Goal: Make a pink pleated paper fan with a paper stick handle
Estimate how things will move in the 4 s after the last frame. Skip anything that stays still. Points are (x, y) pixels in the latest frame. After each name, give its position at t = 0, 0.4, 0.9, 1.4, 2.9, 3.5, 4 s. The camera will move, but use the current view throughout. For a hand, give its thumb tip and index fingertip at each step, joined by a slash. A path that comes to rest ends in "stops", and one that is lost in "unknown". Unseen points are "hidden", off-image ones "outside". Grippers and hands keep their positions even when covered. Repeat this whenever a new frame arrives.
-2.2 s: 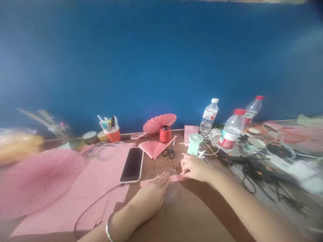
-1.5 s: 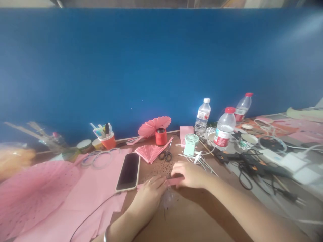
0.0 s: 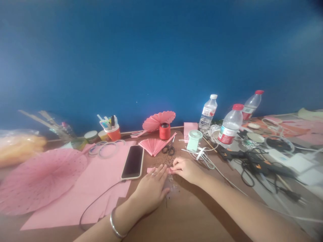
folded pink paper strip: (170, 171) (168, 171) (167, 172) (167, 172) (168, 181) (170, 183) (169, 179)
left hand: (168, 188)/(169, 169) (161, 183)/(152, 167) (161, 175)/(164, 175) (158, 174)/(162, 175) (169, 186)/(171, 183) (170, 179)/(163, 191) (164, 170)/(162, 184)
right hand: (171, 170)/(172, 173) (170, 170)/(173, 174) (171, 172)/(168, 171) (173, 170)/(171, 170) (171, 185)/(176, 184) (168, 183)/(177, 188) (173, 180)/(181, 186)

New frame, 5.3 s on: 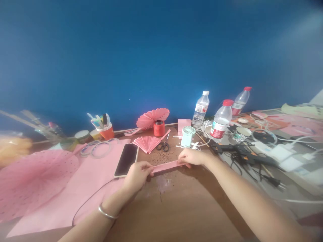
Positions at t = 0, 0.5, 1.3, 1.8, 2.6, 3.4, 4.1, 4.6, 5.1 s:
folded pink paper strip: (165, 167) (162, 170) (162, 172) (164, 173) (171, 175) stops
left hand: (154, 168)/(153, 174) (154, 169)/(155, 174) (156, 171)/(157, 172) (154, 175)/(155, 177) (165, 180)/(171, 176) (162, 181)/(167, 182) (165, 180)/(169, 180) (163, 180)/(168, 179) (162, 181)/(169, 180)
right hand: (178, 163)/(184, 168) (168, 168)/(168, 169) (168, 170)/(168, 170) (176, 169)/(174, 173) (178, 175)/(177, 178) (181, 176)/(179, 178) (184, 173)/(178, 175) (191, 175)/(183, 177) (180, 175)/(176, 173)

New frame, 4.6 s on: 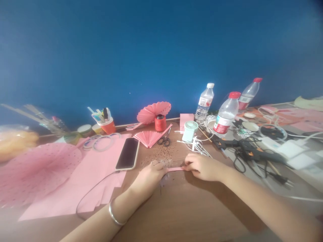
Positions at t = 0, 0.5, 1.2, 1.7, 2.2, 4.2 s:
folded pink paper strip: (172, 169) (172, 169) (163, 171) (162, 171) (160, 170) (165, 169)
left hand: (163, 174)/(168, 173) (162, 175)/(169, 174) (149, 178)/(153, 178) (144, 178)/(150, 175) (145, 175)/(149, 178) (157, 174)/(160, 177)
right hand: (192, 170)/(183, 171) (180, 170)/(176, 168) (168, 171)/(171, 172) (167, 171)/(170, 172) (167, 169)/(164, 171) (170, 172)/(170, 173)

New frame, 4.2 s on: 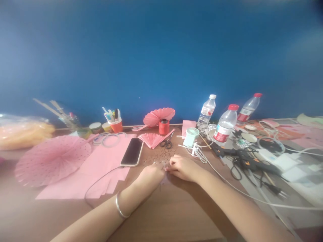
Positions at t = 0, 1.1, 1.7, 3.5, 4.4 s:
folded pink paper strip: (166, 169) (163, 162) (165, 159) (183, 158) (180, 126)
small pink pleated paper fan: (152, 140) (152, 140) (152, 140) hidden (149, 125)
left hand: (158, 172)/(161, 175) (155, 169)/(160, 166) (152, 165)/(154, 167) unknown
right hand: (170, 171)/(170, 173) (169, 164)/(169, 166) (175, 158)/(176, 161) (169, 154)/(171, 158) (173, 126)/(165, 121)

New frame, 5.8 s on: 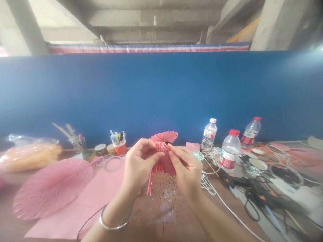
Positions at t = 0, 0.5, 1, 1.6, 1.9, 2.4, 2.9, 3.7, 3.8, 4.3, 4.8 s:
folded pink paper strip: (173, 149) (173, 151) (171, 152) (171, 151) (175, 151) (173, 153) (171, 153) (164, 159) (159, 156) (158, 159) (157, 160)
small pink pleated paper fan: (161, 161) (161, 158) (161, 157) (162, 157) (164, 157) (163, 157) (162, 157) (160, 162) (157, 159) (154, 158) (154, 160)
left hand: (163, 153)/(154, 149) (162, 155)/(154, 150) (162, 155)/(155, 151) (164, 156)/(155, 152) (163, 155)/(155, 151) (163, 156)/(155, 152) (164, 156)/(156, 152) (158, 152)/(160, 145) (154, 151)/(154, 143) (147, 150)/(148, 144) (150, 151)/(152, 144)
right hand: (171, 153)/(168, 145) (173, 154)/(170, 148) (172, 155)/(167, 149) (171, 156)/(166, 149) (176, 152)/(171, 150) (173, 155)/(168, 150) (172, 156)/(167, 150) (164, 161)/(159, 156) (163, 162)/(157, 155) (160, 165)/(161, 168) (160, 164)/(163, 172)

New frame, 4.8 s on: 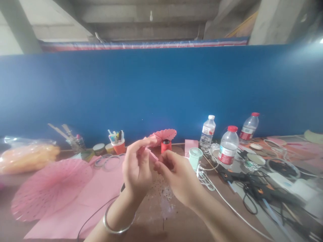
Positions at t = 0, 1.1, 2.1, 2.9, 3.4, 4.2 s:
folded pink paper strip: (154, 158) (164, 180) (153, 179) (156, 180) (153, 178) (158, 180)
small pink pleated paper fan: (151, 159) (153, 157) (143, 162) (141, 162) (142, 164) (150, 170)
left hand: (146, 149)/(149, 142) (148, 143)/(148, 137) (133, 140)/(131, 133) (132, 139)/(130, 134) (131, 141)/(126, 135) (141, 143)/(142, 135)
right hand: (158, 162)/(161, 170) (156, 160)/(165, 171) (150, 173)/(154, 182) (153, 172)/(157, 181) (151, 172)/(155, 181) (149, 169)/(150, 180)

